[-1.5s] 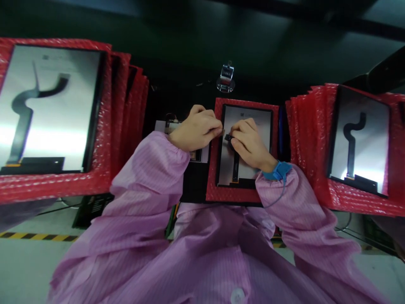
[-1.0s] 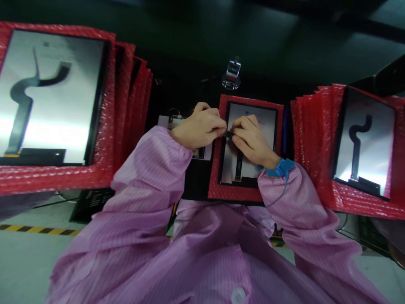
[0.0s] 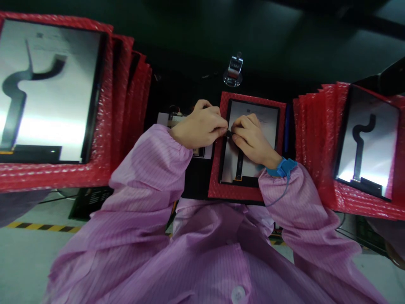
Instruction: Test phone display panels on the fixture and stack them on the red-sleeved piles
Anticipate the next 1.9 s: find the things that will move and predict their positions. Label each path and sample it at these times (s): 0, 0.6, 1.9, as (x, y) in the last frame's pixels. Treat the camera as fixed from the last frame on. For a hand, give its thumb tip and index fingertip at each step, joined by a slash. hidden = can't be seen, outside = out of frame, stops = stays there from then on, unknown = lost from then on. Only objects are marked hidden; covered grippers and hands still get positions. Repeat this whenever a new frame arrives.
orange test ribbon cable: (213, 130) (216, 131) (205, 125)
left hand: (226, 130)/(220, 137) (227, 135)/(220, 140) (201, 154)/(205, 143)
right hand: (232, 135)/(232, 143) (230, 137)/(230, 144) (247, 126)/(240, 118)

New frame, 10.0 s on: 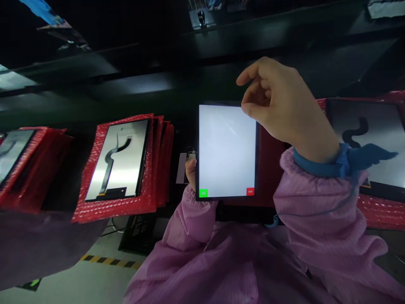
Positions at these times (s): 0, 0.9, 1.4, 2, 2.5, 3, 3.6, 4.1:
display panel with black flex cable: (228, 151) (223, 150) (224, 151) (245, 158) (248, 157) (249, 157) (255, 158) (252, 162)
clear protective film: (229, 149) (240, 163) (228, 142) hidden hidden hidden hidden hidden
left hand: (192, 152)/(211, 145) (186, 149)/(212, 143) (184, 151)/(213, 145) (253, 150)/(256, 133) (211, 179)/(211, 170) (213, 180)/(215, 168) (221, 190)/(226, 175) (218, 186)/(227, 179)
right hand: (243, 107)/(235, 92) (262, 101)/(264, 110) (245, 106)/(243, 99) (237, 105)/(241, 103) (244, 107)/(246, 104) (247, 107)/(250, 97) (272, 121)/(273, 103) (244, 137)/(243, 136)

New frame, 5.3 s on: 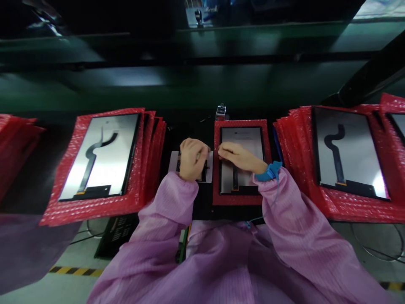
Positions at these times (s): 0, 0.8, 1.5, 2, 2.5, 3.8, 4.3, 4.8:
display panel with black flex cable: (242, 160) (242, 159) (141, 149) (97, 159) stops
red bubble-wrap sleeve: (242, 164) (242, 163) (147, 156) (100, 164) stops
display panel with black flex cable: (349, 153) (349, 153) (349, 153) (349, 153) (349, 153) (349, 153) (267, 172) (241, 172)
red bubble-wrap sleeve: (348, 160) (348, 160) (348, 160) (348, 160) (348, 160) (337, 167) (266, 186) (242, 185)
orange test ribbon cable: (211, 150) (199, 131) stops
left hand: (202, 146)/(206, 151) (233, 192)/(227, 165) (120, 186)/(120, 177) unknown
right hand: (218, 150)/(221, 158) (259, 117)/(256, 120) (246, 119)/(238, 123) (226, 131)/(229, 115) (221, 125)/(220, 105) (335, 213)/(319, 210) (273, 252)/(259, 250) (279, 159)/(277, 146)

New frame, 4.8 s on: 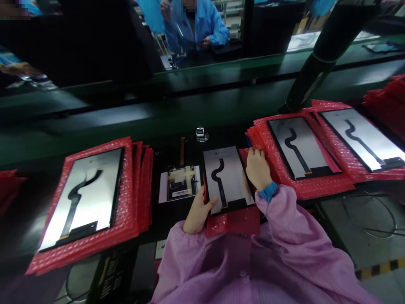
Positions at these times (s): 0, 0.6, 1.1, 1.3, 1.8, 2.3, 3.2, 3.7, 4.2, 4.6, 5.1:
red bubble-wrap sleeve: (230, 191) (228, 192) (228, 180) stops
blue marker pen: (249, 143) (243, 143) (244, 135) (253, 135) (253, 218) (276, 192) (238, 192) (238, 194) (296, 177) (349, 162) (356, 165)
blue pen cap: hidden hidden hidden hidden (236, 230) (226, 223) (214, 213) (214, 213) (213, 213) stops
left hand: (219, 194)/(214, 182) (213, 196)/(207, 182) (212, 187)/(202, 175) (208, 196)/(205, 187) (237, 233)/(235, 240) unknown
right hand: (253, 160)/(251, 150) (246, 150)/(243, 149) (244, 142)/(240, 140) (247, 139)/(243, 141) (237, 210)/(241, 229) (277, 181)/(278, 199) (226, 190)/(229, 196) (227, 189)/(231, 198) unknown

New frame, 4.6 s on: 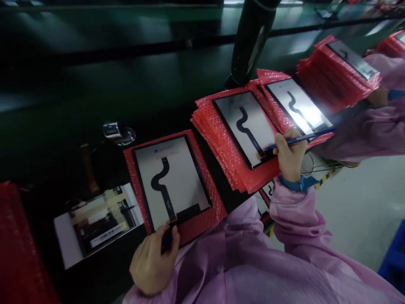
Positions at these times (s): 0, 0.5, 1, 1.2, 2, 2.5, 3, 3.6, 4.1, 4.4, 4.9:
display panel with black flex cable: (171, 182) (171, 182) (171, 182) (171, 182) (171, 182) (171, 182) (167, 182) (145, 192) stops
red bubble-wrap sleeve: (175, 187) (175, 187) (175, 187) (175, 187) (175, 187) (175, 187) (171, 188) (153, 196) stops
orange test ribbon cable: (89, 167) (89, 167) (89, 167) (89, 167) (89, 167) (80, 169) (40, 164) (78, 177) (115, 187) (120, 194) (122, 195)
blue marker pen: (296, 140) (301, 142) (210, 214) (197, 221) (158, 145) (200, 151) stops
blue pen cap: (166, 239) (164, 245) (161, 246) (161, 248) (140, 129) hidden hidden hidden hidden hidden hidden
left hand: (171, 227)/(169, 227) (172, 234)/(167, 229) (162, 247)/(166, 240) (161, 252)/(168, 242) (91, 207)/(104, 201) (89, 188)/(59, 170) (45, 177)/(55, 174) (66, 184)/(83, 179) (102, 190)/(112, 195) (116, 193)/(122, 199) (121, 194)/(126, 200)
right hand: (274, 131)/(282, 145) (280, 133)/(286, 147) (185, 213)/(188, 227) (162, 228)/(173, 238) (155, 166)/(146, 158) (152, 192)/(144, 158) (158, 198)/(138, 167) (140, 179)/(147, 134) (121, 186)/(138, 195) (126, 193)/(144, 197) (129, 194)/(143, 197)

